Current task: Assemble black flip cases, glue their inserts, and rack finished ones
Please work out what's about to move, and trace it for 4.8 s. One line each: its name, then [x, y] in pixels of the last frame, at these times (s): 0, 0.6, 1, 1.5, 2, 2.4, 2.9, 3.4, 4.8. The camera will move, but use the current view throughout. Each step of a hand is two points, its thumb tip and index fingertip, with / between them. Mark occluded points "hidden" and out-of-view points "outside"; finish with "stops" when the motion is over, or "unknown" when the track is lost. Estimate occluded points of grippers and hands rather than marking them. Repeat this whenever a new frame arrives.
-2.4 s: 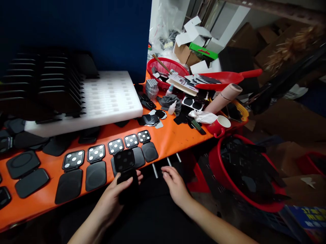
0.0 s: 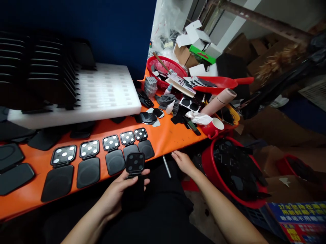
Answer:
black flip case with dotted insert: [134, 176] [142, 175] [140, 180] [137, 180] [136, 173] [137, 180] [137, 183] [129, 182] [124, 192]
silver metal rod: hidden hidden hidden hidden hidden hidden hidden [135, 177] [143, 201]
left hand: [140, 177]/[143, 169] [139, 187]/[143, 161] [139, 187]/[143, 163] [137, 189]/[137, 162] [141, 182]/[139, 163] [138, 187]/[138, 165] [136, 186]/[140, 170] [130, 186]/[135, 174] [126, 193]/[131, 180]
right hand: [173, 155]/[173, 159] [145, 170]/[144, 170] [139, 176]/[142, 180] [139, 180]/[141, 182] [135, 178]/[137, 184] [142, 170]/[139, 177] [137, 174]/[142, 183] [136, 176]/[141, 188] [133, 185]/[132, 187]

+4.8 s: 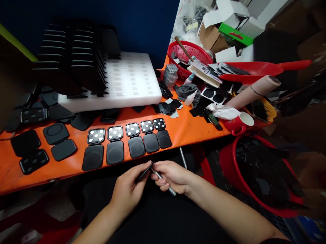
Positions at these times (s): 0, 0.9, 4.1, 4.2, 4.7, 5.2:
black flip case with dotted insert: [145, 173] [173, 135] stops
black flip case with dotted insert: [60, 141] [60, 141] [87, 160] [111, 159] [128, 142] [134, 151]
silver metal rod: [164, 183] [188, 139] [158, 138] [148, 148] [155, 159] [148, 154]
left hand: [147, 175]/[152, 164] [171, 131]/[169, 123] [58, 153]/[76, 161] [93, 148]/[98, 159] [118, 142]/[123, 139] [139, 159]/[140, 147]
right hand: [153, 168]/[152, 170] [182, 138]/[184, 143] [140, 143]/[140, 139] [138, 150]/[139, 149] [146, 146]/[145, 152] [152, 155]/[146, 158]

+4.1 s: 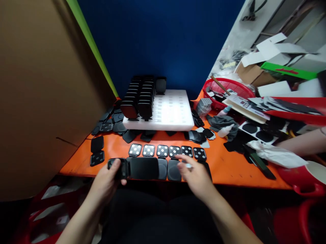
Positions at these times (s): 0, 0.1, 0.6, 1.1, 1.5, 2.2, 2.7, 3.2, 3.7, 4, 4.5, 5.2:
black flip case with dotted insert: [133, 169] [150, 174] [163, 163] [164, 172] [173, 186] [170, 182] [172, 185] [174, 190] [171, 185] [171, 187] [171, 192] [168, 182]
silver metal rod: [188, 166] [178, 174] [183, 188] [176, 179] [174, 182] hidden hidden [177, 193] [176, 185] [176, 179] [173, 182] [169, 186]
left hand: [120, 158]/[124, 166] [139, 161]/[138, 170] [156, 160]/[159, 159] [166, 182]/[168, 170] [169, 197]/[172, 170] [173, 198]/[174, 173] [170, 200]/[170, 172] [172, 199]/[174, 174] [174, 200]/[169, 172] [170, 201]/[168, 173] [168, 203]/[171, 176] [168, 196]/[167, 172]
right hand: [172, 167]/[171, 162] [170, 173]/[169, 172] [176, 171]/[173, 176] [180, 182]/[174, 183] [173, 190]/[176, 187] [175, 185]/[173, 190] [173, 192]/[173, 195] [171, 193]/[173, 195] [175, 185]/[172, 192] [178, 181]/[176, 189] [174, 181]/[175, 190] [171, 190]/[171, 196]

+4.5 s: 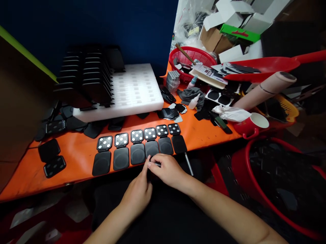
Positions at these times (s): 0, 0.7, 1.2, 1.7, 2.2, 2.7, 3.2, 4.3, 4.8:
black flip case with dotted insert: [150, 172] [146, 165] [145, 165] [147, 164] [147, 166] [149, 174] [137, 166] [182, 146] [188, 137]
black flip case with ring-marked cover: hidden hidden hidden hidden [75, 160] [75, 160] [75, 160] [75, 160] [104, 162]
silver metal rod: [149, 164] [146, 169] [144, 171] [148, 169] [154, 161] [164, 177] [158, 178] [199, 149] [202, 132]
left hand: [149, 182]/[149, 159] [148, 176]/[144, 156] [148, 176]/[145, 156] [151, 175]/[145, 154] [148, 166]/[151, 160] [143, 182]/[153, 163] [142, 161]/[142, 162] [180, 142]/[179, 136] unknown
right hand: [148, 163]/[152, 170] [147, 172]/[149, 176] [147, 172]/[148, 176] [145, 174]/[149, 174] [156, 155]/[153, 164] [152, 165]/[155, 173] [150, 164]/[147, 173] [191, 145]/[192, 151] [195, 131]/[198, 134]

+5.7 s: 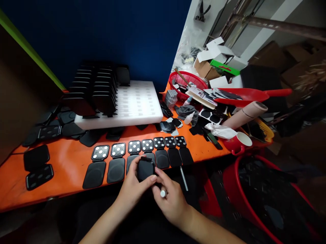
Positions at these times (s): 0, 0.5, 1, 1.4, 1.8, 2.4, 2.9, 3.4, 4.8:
black flip case with ring-marked cover: [146, 170] [142, 182] [142, 185] [145, 184] [155, 181] [158, 181] [156, 182] [158, 180] [149, 167]
silver metal rod: [164, 193] [156, 203] [169, 194] [174, 185] [172, 189] [168, 195] [172, 172] [175, 153] [166, 173]
left hand: [153, 174]/[146, 157] [146, 167]/[152, 161] [151, 176]/[158, 165] [152, 171]/[156, 163] [149, 167]/[157, 161] [154, 167]/[161, 163] [153, 166]/[162, 163] [153, 172]/[170, 179] [142, 164]/[158, 162]
right hand: [154, 188]/[152, 168] [144, 201]/[142, 177] [159, 187]/[151, 176] [162, 181]/[157, 170] [160, 190]/[160, 171] [162, 192]/[157, 171] [164, 182]/[157, 173] [165, 152]/[162, 156] [156, 182]/[156, 164]

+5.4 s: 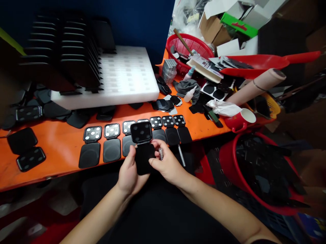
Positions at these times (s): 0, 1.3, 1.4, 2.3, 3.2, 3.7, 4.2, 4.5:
black flip case with ring-marked cover: [144, 147] [144, 145] [143, 145] [142, 146] [139, 144] [143, 152] [150, 155] [150, 158]
silver metal rod: [161, 153] [165, 147] [165, 147] [156, 149] [153, 151] [156, 140] [151, 148] hidden
left hand: [135, 145]/[152, 141] [135, 143]/[153, 141] [135, 144]/[152, 141] [134, 144]/[149, 140] [133, 142]/[148, 139] [143, 156]/[148, 144] [149, 162]/[148, 141] [150, 166]/[150, 142]
right hand: [150, 162]/[150, 143] [156, 141]/[152, 140] [154, 144]/[151, 143] [145, 157]/[146, 142] [146, 154]/[146, 138] [157, 140]/[155, 143] [147, 153]/[152, 151] [147, 153]/[152, 155]

